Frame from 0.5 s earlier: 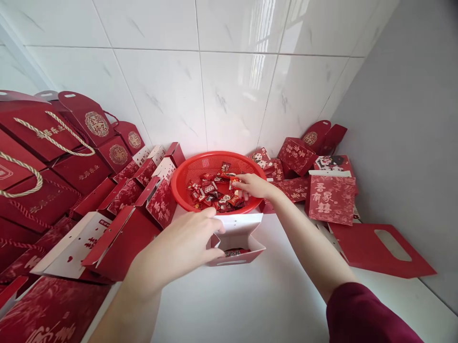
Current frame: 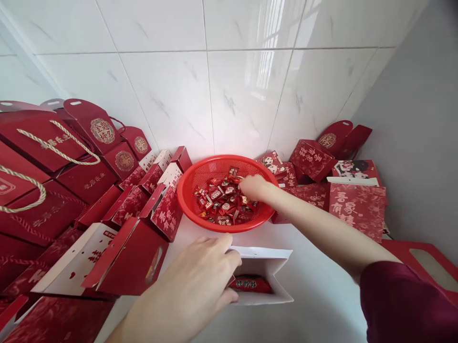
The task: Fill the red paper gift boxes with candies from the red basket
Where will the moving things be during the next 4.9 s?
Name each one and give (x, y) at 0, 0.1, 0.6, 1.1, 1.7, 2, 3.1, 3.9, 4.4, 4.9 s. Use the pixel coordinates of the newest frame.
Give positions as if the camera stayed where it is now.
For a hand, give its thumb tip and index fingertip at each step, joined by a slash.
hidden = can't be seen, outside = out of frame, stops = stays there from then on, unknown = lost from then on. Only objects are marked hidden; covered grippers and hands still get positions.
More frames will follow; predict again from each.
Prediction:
open red paper gift box with white interior: (254, 276) (254, 273) (255, 275) (253, 271) (240, 246) (240, 250) stops
red wrapped candy with white label: hidden hidden hidden hidden (233, 175) (244, 224) (251, 243) stops
left hand: (232, 297)/(233, 278) (233, 295)/(232, 277) (232, 294)/(232, 277) (232, 292)/(231, 276) (221, 257)/(224, 247) (226, 249)/(229, 246) unknown
right hand: (246, 196)/(243, 196) (246, 185)/(244, 185) (226, 214)/(213, 211) (230, 205)/(225, 207) (228, 183)/(231, 184) (255, 221)/(261, 220) (277, 208)/(276, 211) (286, 210)/(286, 211) stops

